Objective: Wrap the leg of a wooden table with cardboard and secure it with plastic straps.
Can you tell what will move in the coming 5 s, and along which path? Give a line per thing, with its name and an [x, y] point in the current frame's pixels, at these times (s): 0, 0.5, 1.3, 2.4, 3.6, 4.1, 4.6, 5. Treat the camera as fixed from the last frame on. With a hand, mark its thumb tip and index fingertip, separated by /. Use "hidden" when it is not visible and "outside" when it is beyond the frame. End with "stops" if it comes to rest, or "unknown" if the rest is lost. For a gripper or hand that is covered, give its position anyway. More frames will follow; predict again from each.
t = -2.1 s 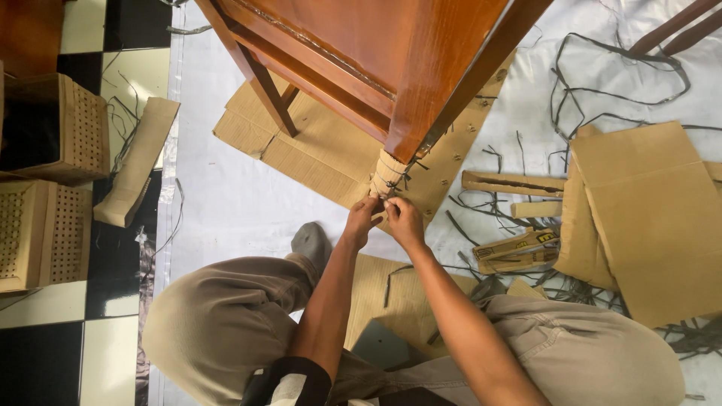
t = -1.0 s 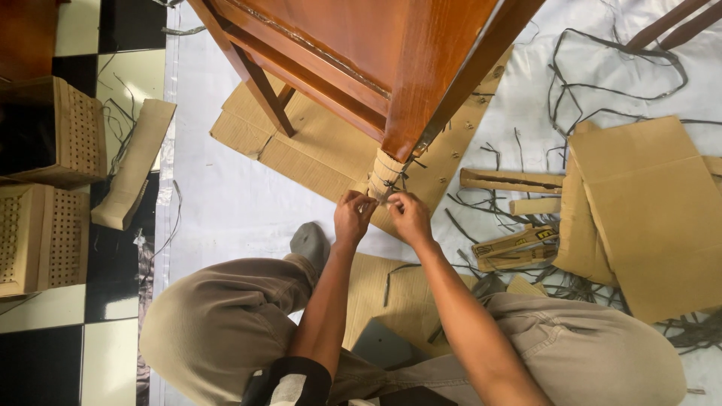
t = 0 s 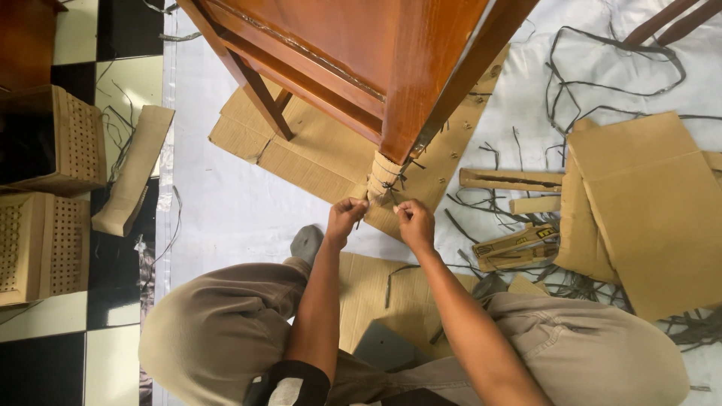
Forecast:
short black plastic strap: [379, 197] [381, 212] [377, 210] [382, 193] stops
left hand: [367, 205]/[366, 205] [386, 215]/[382, 213] [380, 210]/[379, 210] [378, 196]/[378, 202] [377, 204]/[377, 199] [383, 201]/[381, 200] [375, 192]/[381, 199] [380, 197]/[381, 199]
right hand: [396, 210]/[400, 211] [378, 224]/[381, 220] [387, 207]/[377, 200] [386, 203]/[389, 200] stops

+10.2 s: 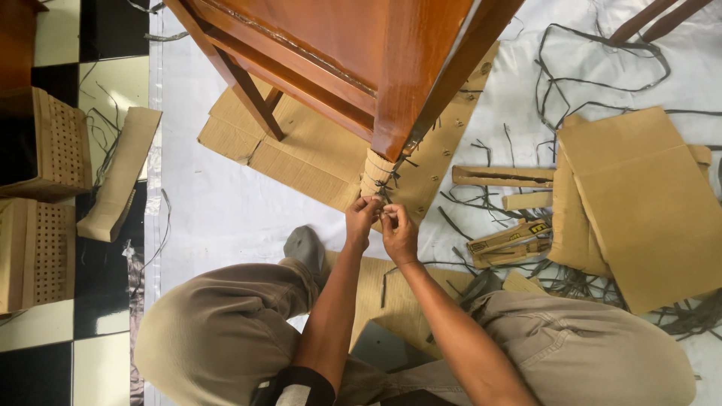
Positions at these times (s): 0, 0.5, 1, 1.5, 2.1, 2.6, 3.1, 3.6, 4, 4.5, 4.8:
short black plastic strap: [380, 205] [380, 207] [379, 215] [365, 227] [426, 267] [470, 268] hidden hidden hidden hidden hidden
black plastic strap: hidden hidden hidden hidden hidden hidden [491, 250] [444, 255] [432, 249] [422, 234] [419, 231]
left hand: [379, 201]/[379, 202] [381, 197]/[380, 199] [379, 200]/[379, 205] [370, 241]/[363, 237] [426, 261]/[422, 259] [455, 271]/[451, 270] [442, 269]/[438, 270] [444, 234]/[443, 240] [430, 231]/[429, 235] [412, 232]/[409, 232] [378, 213]/[361, 206]
right hand: [383, 215]/[385, 211] [381, 217]/[386, 216] [377, 230]/[381, 227] [393, 273]/[391, 270] [431, 276]/[429, 273] [486, 271]/[490, 262] [499, 244]/[503, 239] [445, 262]/[443, 266] [437, 255]/[434, 255] [430, 214]/[428, 214] [421, 213]/[425, 213]

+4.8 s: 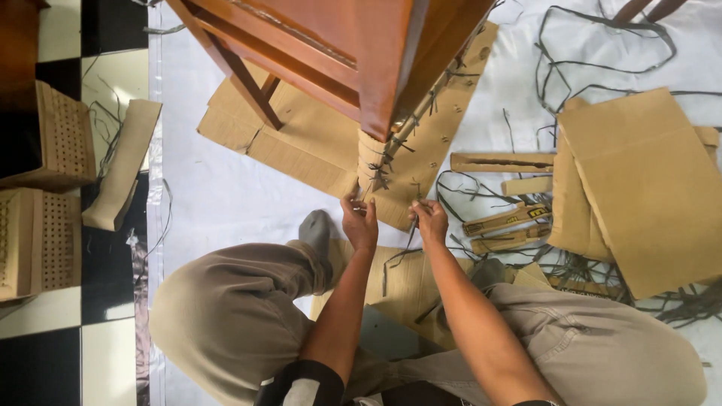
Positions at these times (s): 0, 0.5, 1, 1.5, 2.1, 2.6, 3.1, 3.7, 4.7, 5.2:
black plastic strap: [414, 220] [410, 204] [387, 189] [380, 193] [373, 187] [374, 193] [372, 196] [371, 198] [369, 190] [366, 180]
left hand: [371, 202]/[354, 195] [375, 194]/[357, 170] [368, 193]/[362, 164] [367, 196]/[360, 175] [358, 183]/[360, 185] [368, 183]/[370, 187] [368, 195]/[368, 200] [374, 202]/[373, 207] [366, 174]/[364, 177] [347, 181]/[345, 185]
right hand: [415, 201]/[420, 202] [408, 189]/[408, 188] [383, 180]/[378, 176] [388, 180]/[383, 181] [384, 193]/[388, 191] [376, 194]/[378, 191] [376, 195]/[379, 192] [374, 193]/[377, 193] [375, 197]/[377, 197] [392, 194]/[393, 194]

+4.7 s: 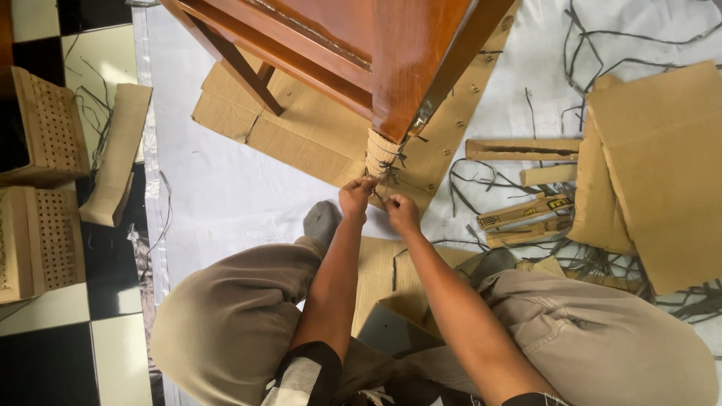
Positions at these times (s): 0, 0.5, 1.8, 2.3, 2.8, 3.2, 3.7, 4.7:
left hand: [374, 177]/[371, 179] [354, 186]/[352, 189] [388, 189]/[386, 191] [388, 198]/[387, 192] [382, 194]/[385, 192] [373, 182]/[373, 185] [378, 185]/[378, 186] [380, 187]/[378, 184]
right hand: [384, 202]/[385, 201] [402, 198]/[403, 198] [391, 183]/[394, 183] [387, 184]/[386, 180] [390, 188]/[382, 189] stops

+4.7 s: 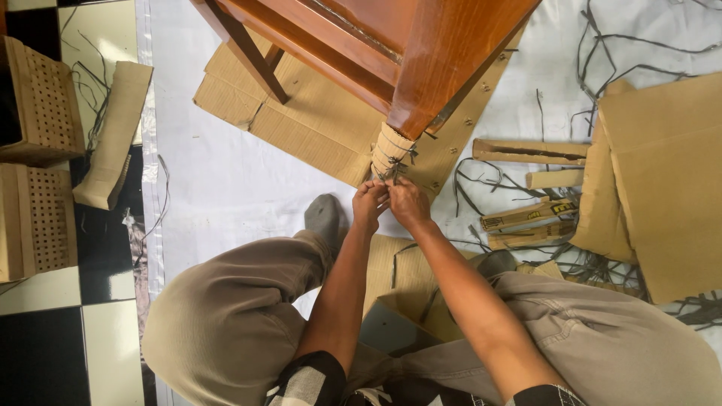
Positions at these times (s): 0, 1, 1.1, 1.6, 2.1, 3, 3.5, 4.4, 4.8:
left hand: [383, 186]/[381, 182] [376, 185]/[375, 184] [375, 185]/[374, 184] [370, 188]/[367, 189] [378, 194]/[379, 193] [380, 183]/[379, 185] stops
right hand: [388, 188]/[386, 186] [404, 181]/[406, 179] [404, 180]/[406, 179] [403, 182]/[404, 181] [385, 189]/[385, 181] [387, 190]/[388, 188] [386, 191]/[389, 187] [389, 185]/[389, 188] [389, 185]/[389, 185]

